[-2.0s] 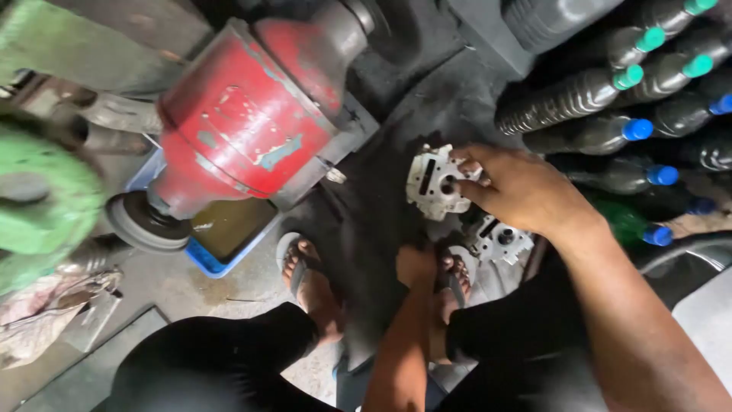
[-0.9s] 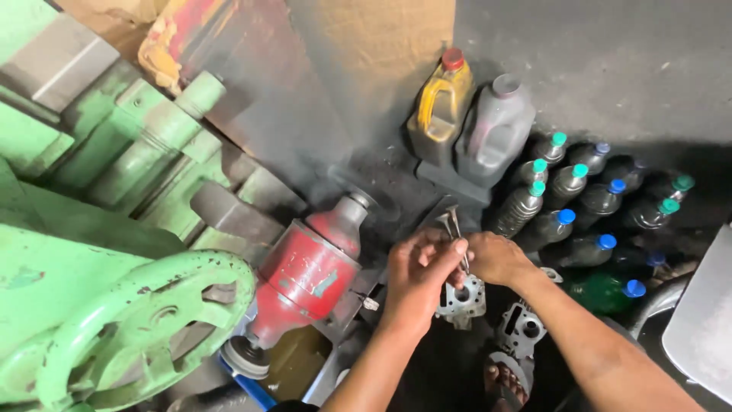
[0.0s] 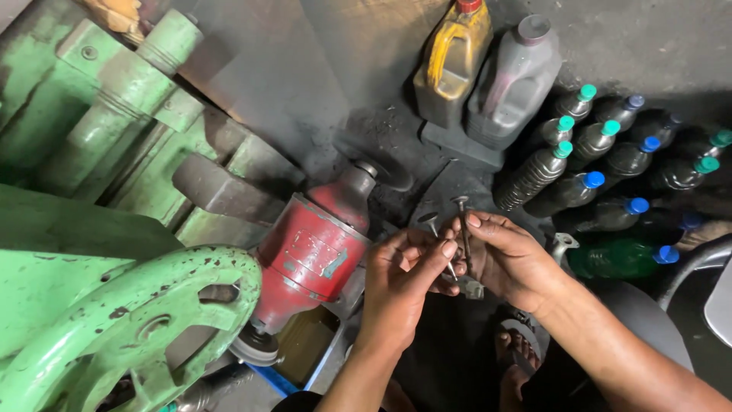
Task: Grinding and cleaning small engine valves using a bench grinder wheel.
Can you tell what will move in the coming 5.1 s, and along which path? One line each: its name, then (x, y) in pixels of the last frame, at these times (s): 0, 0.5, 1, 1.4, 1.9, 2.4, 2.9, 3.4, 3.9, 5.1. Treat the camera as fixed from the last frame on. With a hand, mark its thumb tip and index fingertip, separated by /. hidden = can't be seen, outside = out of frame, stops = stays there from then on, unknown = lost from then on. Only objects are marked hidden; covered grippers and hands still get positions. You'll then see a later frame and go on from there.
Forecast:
small steel engine valve: (465, 232) (458, 230) (453, 231) (449, 225) (459, 223) (448, 225) (444, 216) (439, 216) (410, 202) (407, 195)
small steel engine valve: (443, 246) (443, 252) (439, 253) (432, 247) (419, 252) (406, 257) (411, 255) (404, 240) hidden hidden
left hand: (448, 245)/(449, 250) (454, 254)/(444, 257) (451, 255)/(438, 255) (440, 249)/(431, 249) (404, 240)/(402, 226) (447, 253)/(435, 249) (436, 245)/(438, 246) (431, 237)/(420, 235) (401, 220)/(402, 220) (403, 211)/(402, 208)
right hand: (473, 216)/(452, 231) (468, 219)/(449, 234) (462, 223)/(444, 235) (459, 220)/(441, 229) (465, 216)/(455, 229) (453, 223)/(447, 222) (450, 228)/(437, 228) (452, 211)/(441, 214) (415, 206)/(408, 204) (407, 192)/(405, 195)

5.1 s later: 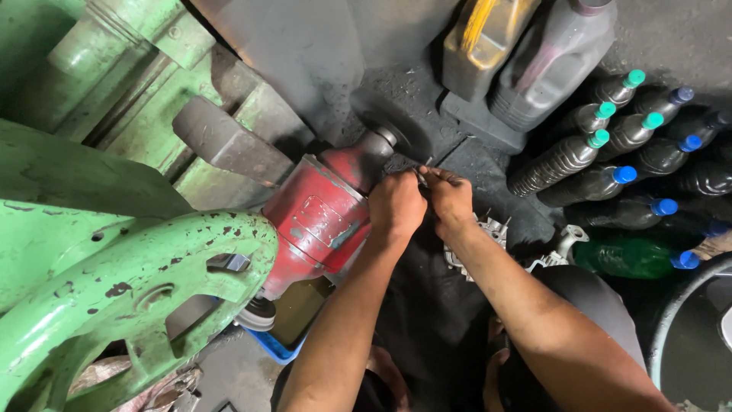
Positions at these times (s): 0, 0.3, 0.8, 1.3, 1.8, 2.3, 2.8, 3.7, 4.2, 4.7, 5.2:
left hand: (415, 189)/(414, 186) (416, 182)/(415, 182) (421, 186)/(420, 183) (420, 185)/(418, 180) (425, 182)/(420, 179) (421, 183)/(425, 171) (420, 184)/(421, 180) (425, 176)/(420, 181) (422, 178)/(419, 179) (424, 177)/(420, 178) (429, 174)/(421, 172)

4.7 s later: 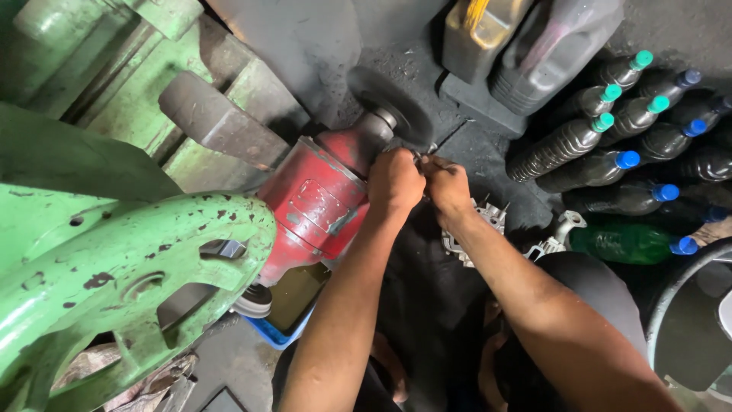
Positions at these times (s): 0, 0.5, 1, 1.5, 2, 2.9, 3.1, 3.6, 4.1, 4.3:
small steel engine valve: (424, 158) (427, 155) (427, 156) (444, 144) (472, 140) (472, 137) (458, 133) (427, 160) stops
small steel engine valve: hidden hidden hidden (413, 150) (430, 175) (436, 173) (432, 165) (414, 172) stops
left hand: (418, 165)/(415, 166) (424, 161)/(416, 160) (417, 167)/(415, 163) (439, 162)/(432, 155) (475, 169)/(457, 164) (477, 163)/(458, 154) (459, 154)/(445, 143) (416, 173)/(411, 178) (415, 168)/(406, 174) (414, 169)/(405, 170)
right hand: (424, 158)/(414, 162) (426, 156)/(417, 160) (428, 166)/(415, 159) (450, 148)/(431, 147) (484, 151)/(454, 150) (482, 147)/(455, 144) (463, 141)/(445, 138) (425, 162)/(415, 169) stops

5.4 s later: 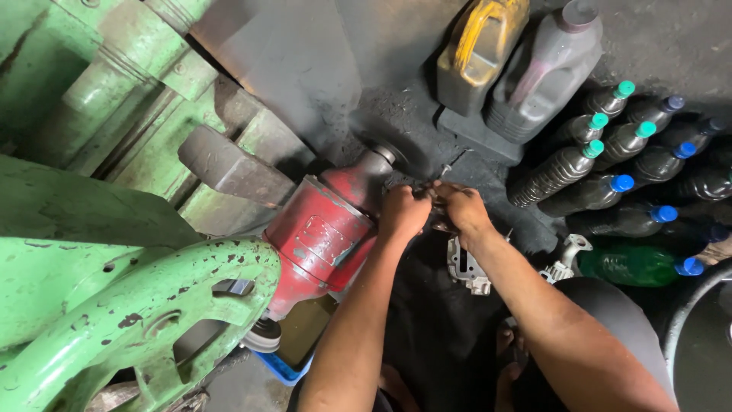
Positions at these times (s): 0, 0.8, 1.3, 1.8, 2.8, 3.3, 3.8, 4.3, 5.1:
small steel engine valve: (419, 193) (414, 195) (412, 197) (408, 194) (412, 161) (432, 174) (429, 172) (431, 172) (434, 179)
left hand: (432, 192)/(419, 204) (426, 189)/(426, 202) (424, 190)/(421, 197) (429, 191)/(421, 190) (434, 172)/(435, 161) (430, 187)/(419, 188) (422, 191)/(421, 193) (424, 195)/(420, 195) (430, 187)/(428, 188)
right hand: (437, 185)/(428, 186) (434, 186)/(425, 187) (432, 187)/(422, 187) (434, 182)/(422, 185) (428, 197)/(422, 186) (433, 179)/(428, 181) (426, 177)/(423, 176) (426, 177)/(423, 181) (437, 179)/(431, 182)

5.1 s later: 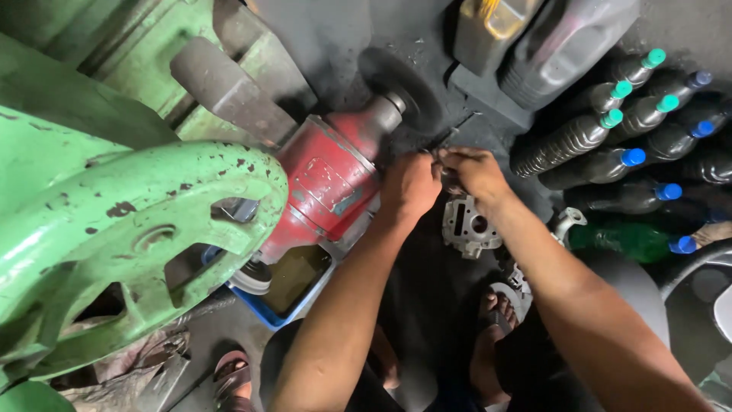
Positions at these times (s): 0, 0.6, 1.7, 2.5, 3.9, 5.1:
left hand: (435, 162)/(432, 163) (428, 174)/(420, 172) (428, 163)/(425, 167) (434, 165)/(430, 162) (427, 170)/(425, 164) (433, 165)/(435, 165)
right hand: (442, 154)/(435, 157) (465, 188)/(456, 188) (437, 148)/(429, 154) stops

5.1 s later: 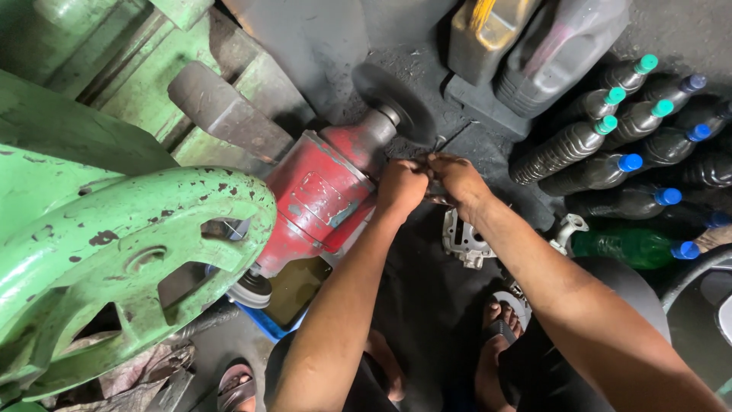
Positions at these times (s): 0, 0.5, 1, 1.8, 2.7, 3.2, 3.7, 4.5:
right hand: (432, 157)/(421, 163) (428, 159)/(422, 167) (433, 157)/(424, 163) (431, 157)/(422, 163) (443, 167)/(435, 173) (436, 167)/(427, 169) stops

